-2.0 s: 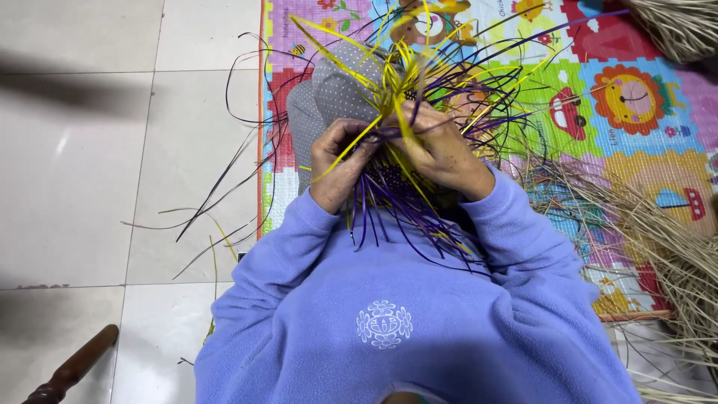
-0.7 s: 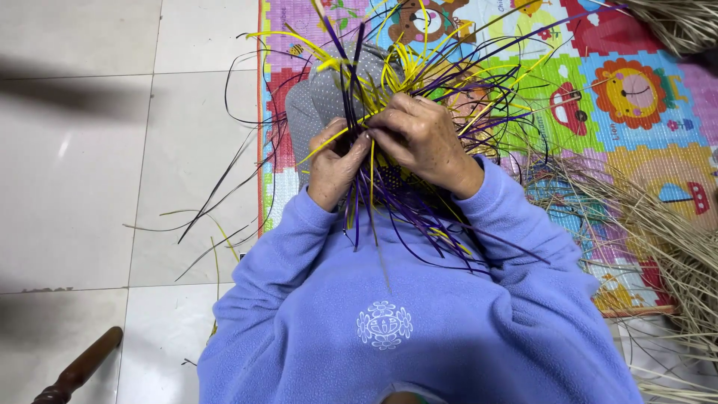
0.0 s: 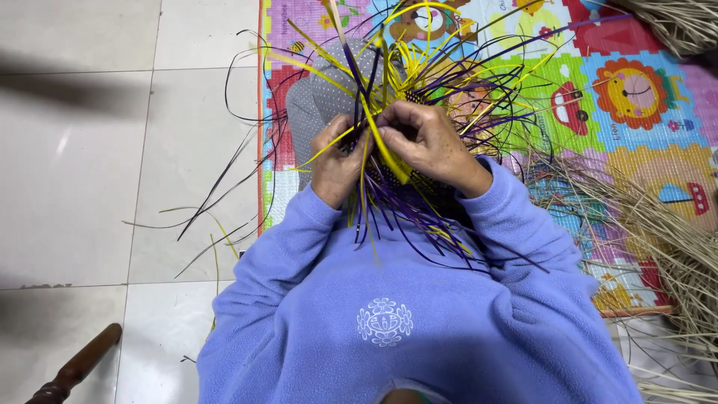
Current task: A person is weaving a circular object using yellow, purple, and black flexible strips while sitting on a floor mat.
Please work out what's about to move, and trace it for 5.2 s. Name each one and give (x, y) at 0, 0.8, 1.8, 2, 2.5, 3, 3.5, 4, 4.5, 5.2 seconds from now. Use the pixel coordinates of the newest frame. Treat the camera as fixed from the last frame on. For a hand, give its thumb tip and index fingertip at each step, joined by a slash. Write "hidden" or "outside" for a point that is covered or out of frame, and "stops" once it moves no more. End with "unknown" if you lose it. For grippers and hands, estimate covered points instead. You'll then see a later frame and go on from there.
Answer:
yellow and purple woven piece: (399, 157) (401, 137) (382, 150) (380, 147) (381, 147) (386, 149) (388, 146) (395, 142) (394, 142) (382, 144)
left hand: (372, 132)/(366, 132) (367, 127)/(361, 123) outside outside outside (341, 119)/(331, 120) (349, 132)/(347, 140) (349, 135)/(347, 135) (348, 136)/(348, 135) (334, 134)/(339, 134)
right hand: (388, 135)/(384, 134) (366, 242)/(332, 214) (377, 128)/(367, 121) (380, 127)/(370, 119) (383, 125)/(372, 117) (382, 128)/(372, 119) (382, 129)/(375, 119) (384, 137)/(380, 113) (384, 149)/(390, 119) (377, 128)/(368, 93)

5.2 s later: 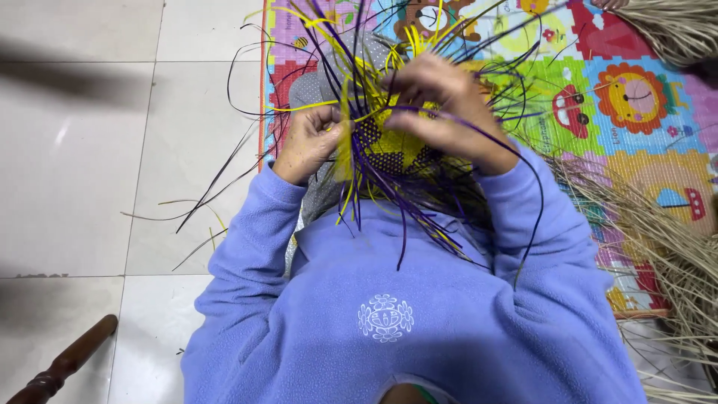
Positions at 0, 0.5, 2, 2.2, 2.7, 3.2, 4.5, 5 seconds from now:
left hand: (344, 129)/(349, 129) (348, 130)/(349, 133) (350, 123)/(353, 117) (349, 124)/(354, 118) (349, 129)/(359, 121) (357, 132)/(359, 128) (353, 126)/(360, 126) (362, 130)/(365, 127)
right hand: (391, 123)/(383, 87) (361, 121)/(355, 109) (360, 116)/(364, 115) (358, 116)/(366, 115) (374, 123)/(357, 112) (365, 114)/(356, 105) (368, 126)/(370, 129) (368, 123)/(368, 114)

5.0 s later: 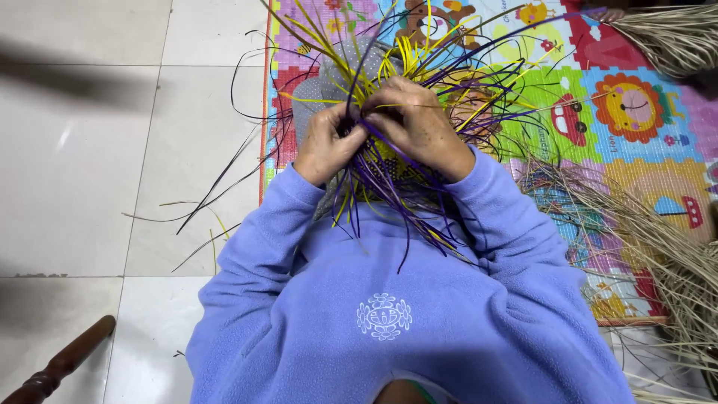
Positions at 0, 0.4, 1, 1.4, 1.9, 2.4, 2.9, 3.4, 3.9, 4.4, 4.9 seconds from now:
yellow and purple woven piece: (389, 148) (390, 148) (390, 144) (392, 140) (391, 144) (392, 141) (397, 128) (398, 128) (395, 131) (407, 122) (399, 131)
left hand: (363, 128)/(366, 125) (365, 122)/(362, 123) (362, 121)/(363, 118) (366, 120)/(362, 122) (361, 125)/(366, 118) (370, 124)/(366, 111) (374, 133)/(364, 122) (368, 115)/(359, 130) (372, 120)/(364, 123) (374, 116)/(371, 111) (368, 99)/(358, 126)
right hand: (369, 121)/(369, 111) (375, 130)/(374, 128) (378, 117)/(376, 114) (376, 145)/(379, 140) (377, 127)/(382, 119) (381, 128)/(383, 117) (378, 151)/(389, 151) (408, 164)/(396, 158) (372, 147)/(384, 123) (360, 169)/(350, 163) (450, 228)/(419, 239)

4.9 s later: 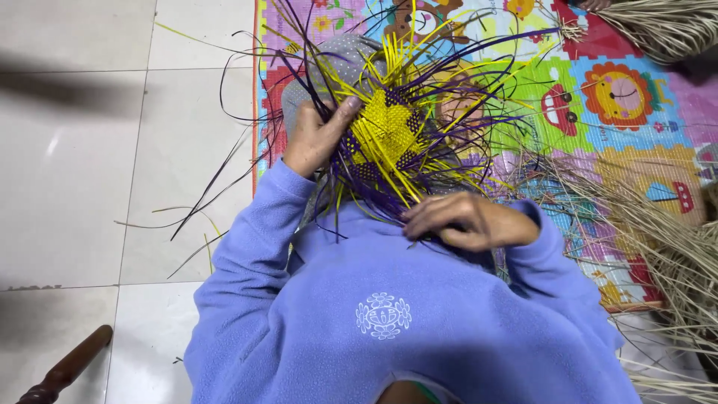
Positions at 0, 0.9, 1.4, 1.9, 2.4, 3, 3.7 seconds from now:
yellow and purple woven piece: (385, 132) (374, 88) (368, 92) (364, 92) (361, 92) (363, 87) (374, 93)
left hand: (353, 101)/(345, 129) (350, 87)/(353, 90) (311, 82)/(315, 92) (292, 76)/(302, 88) (231, 76)/(232, 73) (256, 159)/(242, 157) (247, 200)/(240, 192)
right hand: (439, 228)/(408, 240) (382, 174)/(392, 92) (377, 170)/(394, 100) (380, 171)/(393, 102) (381, 172)/(391, 102) (374, 179)/(392, 97) (454, 149)/(466, 78)

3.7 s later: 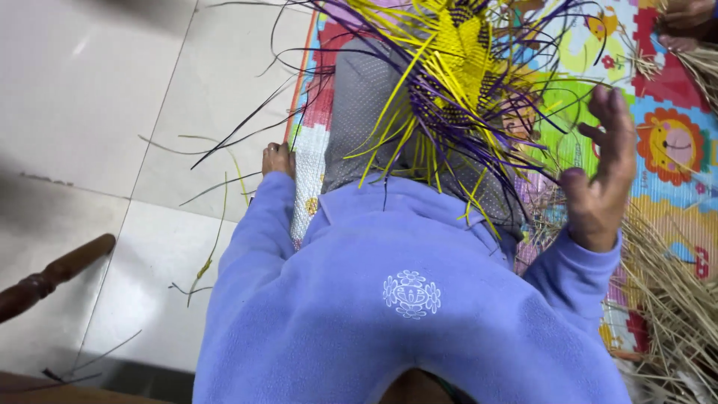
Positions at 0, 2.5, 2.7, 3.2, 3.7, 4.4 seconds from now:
long purple strip: hidden (369, 50) (581, 184) (570, 225) (555, 216) (556, 204)
left hand: (290, 153)/(286, 144) (289, 88)/(287, 90) (492, 184)/(500, 184) (530, 196)/(537, 193) (527, 183)/(537, 187) (524, 212)/(528, 204)

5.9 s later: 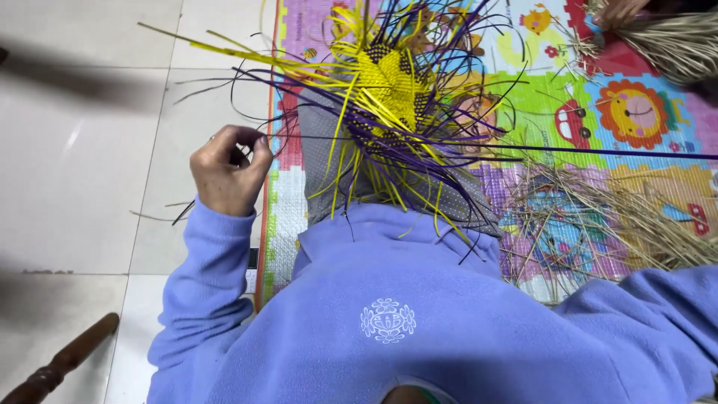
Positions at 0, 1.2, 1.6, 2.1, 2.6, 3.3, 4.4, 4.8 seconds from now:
yellow and purple woven piece: (387, 99) (387, 99) (387, 99) (387, 99) (387, 99) (451, 118) (440, 133) (431, 135)
long purple strip: (494, 146) (481, 203) (369, 155) (392, 166) (418, 176) (422, 99) (401, 122) (374, 134)
left hand: (258, 139)/(259, 139) (247, 133)/(246, 130) (347, 156)/(349, 151) (363, 172)/(361, 160) (393, 181)/(393, 174) (354, 151)/(353, 149) (367, 147)/(366, 152) (326, 165)/(325, 165)

